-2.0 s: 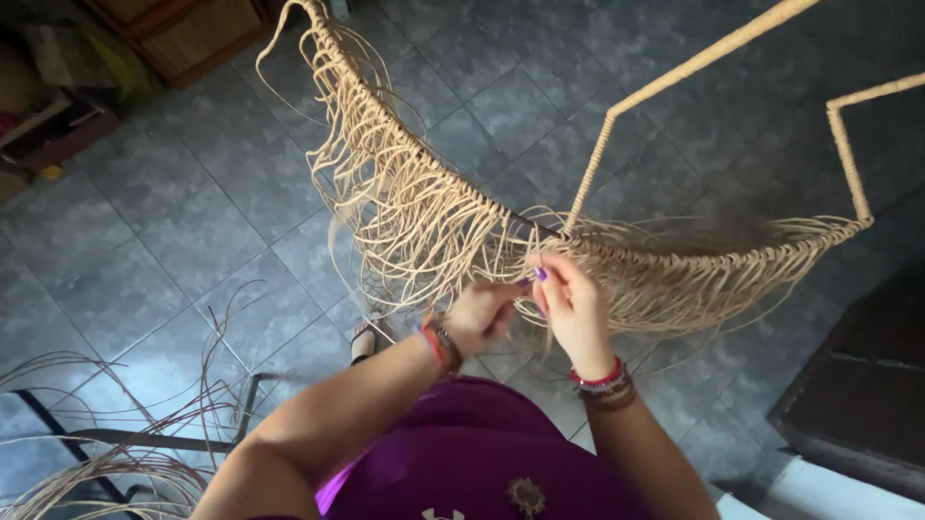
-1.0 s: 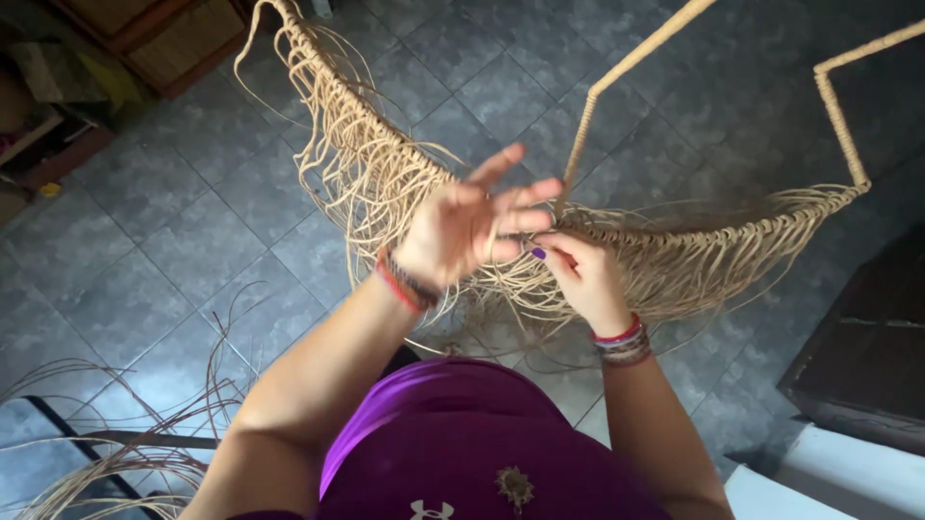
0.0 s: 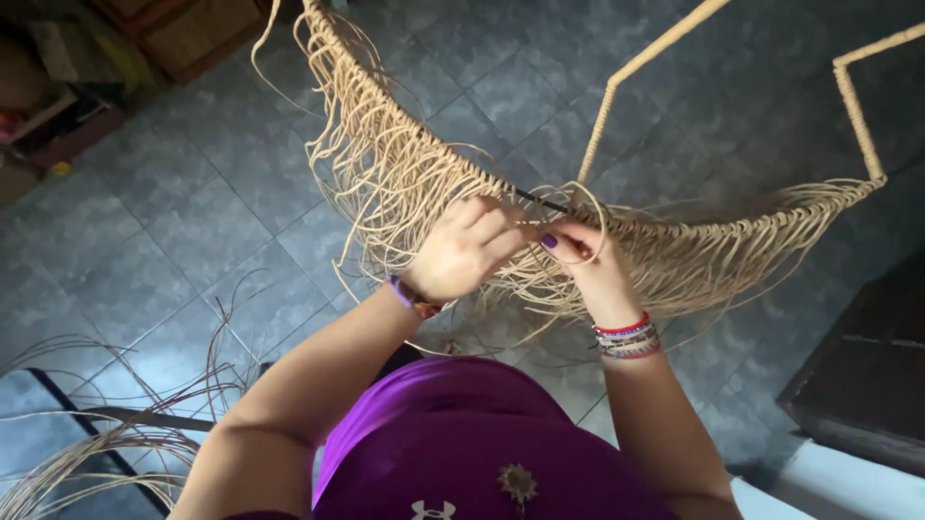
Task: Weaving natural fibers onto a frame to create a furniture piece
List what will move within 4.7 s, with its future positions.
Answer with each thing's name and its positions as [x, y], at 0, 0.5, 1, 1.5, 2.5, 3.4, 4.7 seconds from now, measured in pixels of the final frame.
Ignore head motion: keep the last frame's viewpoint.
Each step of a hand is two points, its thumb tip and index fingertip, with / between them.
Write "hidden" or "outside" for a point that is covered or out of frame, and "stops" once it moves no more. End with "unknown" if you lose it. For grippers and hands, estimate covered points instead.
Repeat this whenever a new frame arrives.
long tan fiber strand: [538, 231] [515, 226] [517, 229] [529, 226] [526, 234] [528, 234] [513, 218]
left hand: [523, 246]/[528, 234] [467, 231]/[448, 233] [482, 194]/[484, 187] [468, 198]/[468, 196] [372, 154]/[362, 157] [454, 196]/[457, 189] [469, 201]/[494, 171]
right hand: [541, 234]/[539, 230] [533, 244]/[523, 234] [524, 246]/[513, 245] [531, 247]/[520, 251] [524, 255]/[517, 260] [527, 252]/[517, 256] [520, 237]/[503, 237]

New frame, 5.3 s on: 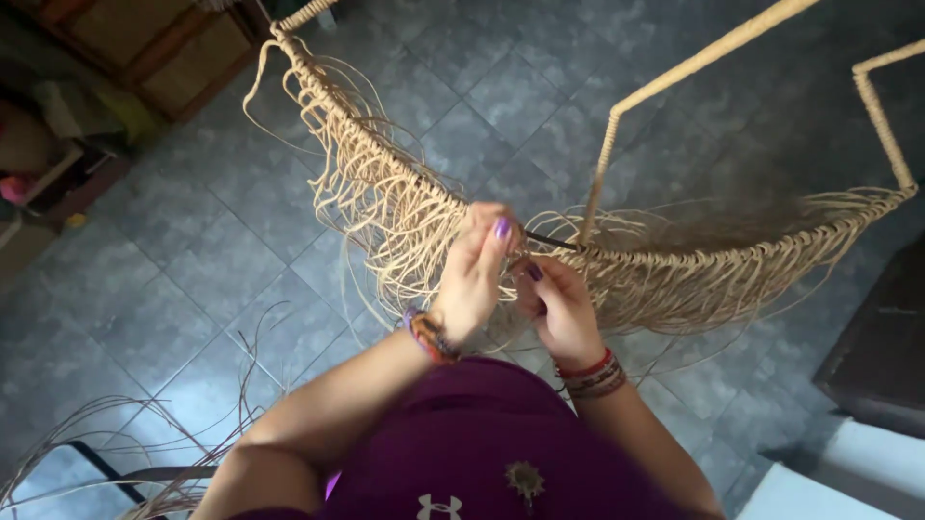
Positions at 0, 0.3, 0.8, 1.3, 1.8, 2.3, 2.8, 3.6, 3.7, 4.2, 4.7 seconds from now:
hoop frame with fiber fringe: [582, 253] [582, 253] [582, 253] [591, 259] [603, 275] [610, 280] [620, 272] [631, 268] [633, 264] [651, 269] [661, 266]
long tan fiber strand: [517, 254] [517, 249] [505, 250] [476, 284] [503, 350] [484, 328] [438, 330] hidden hidden hidden hidden
left hand: [500, 231]/[515, 249] [474, 129]/[480, 182] [461, 100]/[474, 138] [505, 287]/[509, 336] [543, 366]/[537, 394] [515, 324]/[502, 331] [446, 344]/[449, 334] [504, 259]/[497, 241] [468, 278]/[475, 258] [472, 351]/[439, 289] [461, 301]/[468, 289]
right hand: [533, 267]/[514, 274] [534, 270]/[529, 264] [527, 290]/[517, 282] [519, 310]/[513, 310] [539, 283]/[530, 269] [535, 284]/[529, 269] [543, 276]/[547, 270] [552, 283]/[563, 273] [563, 279]/[565, 270] [583, 278]/[596, 286] [575, 284]/[576, 258]

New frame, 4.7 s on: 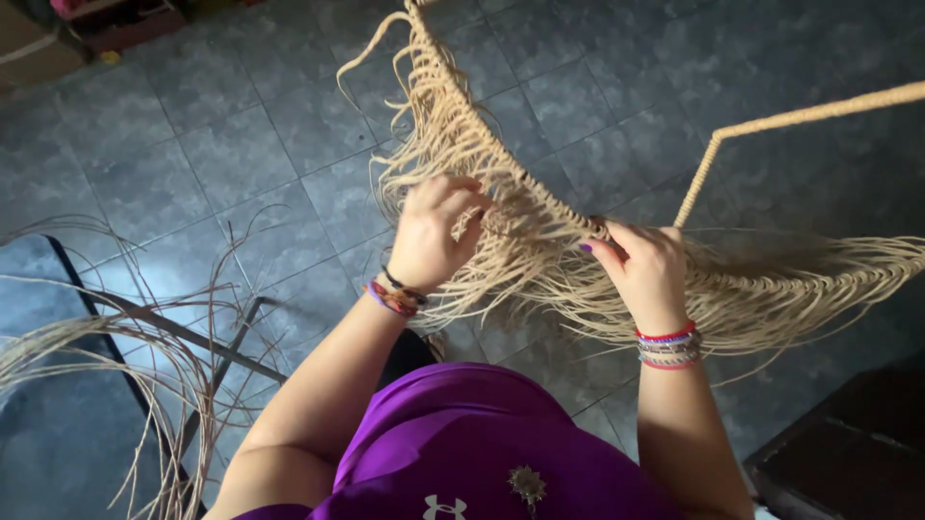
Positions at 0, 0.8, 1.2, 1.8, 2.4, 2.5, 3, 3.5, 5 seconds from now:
hoop frame with fiber fringe: [673, 248] [663, 197] [656, 164] [661, 146] [665, 145] [665, 147] [671, 144] [681, 157] [675, 173]
left hand: [479, 218]/[490, 206] [434, 36]/[436, 8] [427, 35]/[439, 25] [427, 36]/[434, 30] [429, 36]/[435, 31] [428, 37]/[434, 31] [430, 34]/[437, 24] [475, 70]/[479, 69] [456, 77]/[463, 74]
right hand: [587, 243]/[596, 221] [443, 197]/[470, 154] [390, 166]/[441, 103] [366, 140]/[438, 79] [370, 139]/[448, 90] [370, 141]/[447, 91] [382, 146]/[464, 103] [393, 160]/[469, 119] [403, 179]/[485, 147]

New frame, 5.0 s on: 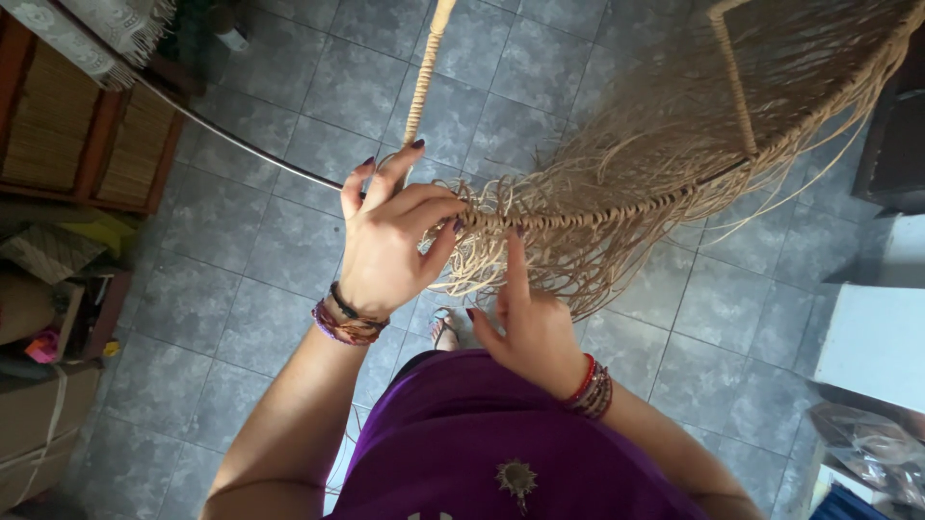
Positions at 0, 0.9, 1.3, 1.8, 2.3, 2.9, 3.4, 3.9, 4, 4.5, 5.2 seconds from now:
hoop frame with fiber fringe: [752, 162] [755, 165] [753, 170] [751, 170] [750, 170] [743, 167] [734, 171] [733, 170] [732, 170] [727, 171] [718, 173]
left hand: [456, 219]/[460, 213] [507, 221]/[510, 218] [503, 225]/[509, 221] [499, 226]/[504, 225] [498, 224]/[504, 221] [545, 217]/[547, 213] [533, 217]/[533, 213] [530, 219]/[531, 211] [530, 218]/[533, 212] [534, 208]/[528, 207] [578, 215]/[575, 210]
right hand: [473, 316]/[517, 237] [489, 319]/[524, 237] [501, 319]/[537, 239] [504, 323]/[549, 241] [510, 317]/[557, 235] [521, 314]/[552, 230] [525, 316]/[560, 235] [536, 310]/[584, 227] [542, 306]/[591, 223] [549, 306]/[592, 224] [560, 300]/[602, 218]

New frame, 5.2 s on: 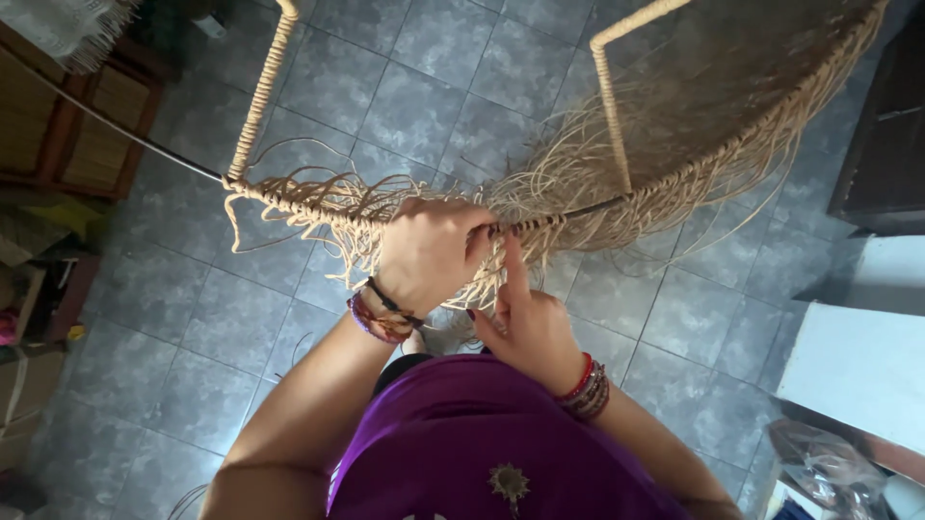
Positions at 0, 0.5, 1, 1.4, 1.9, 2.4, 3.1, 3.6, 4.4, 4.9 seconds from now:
hoop frame with fiber fringe: [627, 199] [625, 201] [624, 204] [620, 200] outside stops
left hand: [486, 234]/[486, 229] [483, 233]/[483, 226] [480, 232]/[481, 226] [477, 230]/[479, 224] [495, 276]/[475, 239] [488, 495]/[456, 490] outside outside outside outside
right hand: [473, 317]/[514, 237] [484, 314]/[530, 236] [493, 308]/[542, 233] [505, 304]/[550, 226] [556, 316]/[548, 244] [527, 465]/[458, 441] outside outside outside outside

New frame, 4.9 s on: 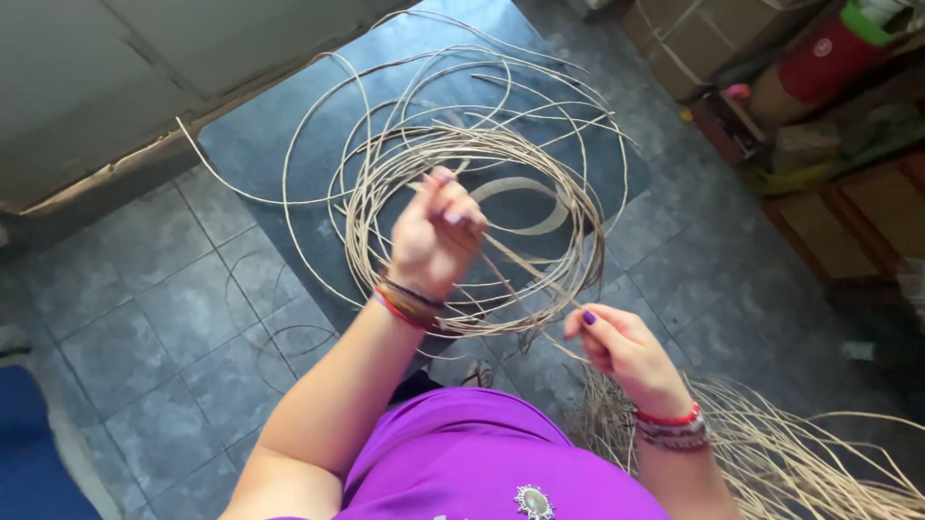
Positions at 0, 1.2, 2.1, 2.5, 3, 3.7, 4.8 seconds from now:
long tan fiber strand: [520, 263] [554, 292] [538, 280] [534, 301] [553, 386] outside outside
left hand: [434, 174]/[446, 179] [507, 210]/[527, 242] [501, 222]/[543, 225] [523, 277]/[547, 284] [558, 346]/[554, 367] outside outside
right hand: [585, 313]/[567, 336] [602, 342]/[591, 358] [572, 317]/[552, 325] [562, 315]/[536, 313] [570, 425]/[550, 404] outside outside

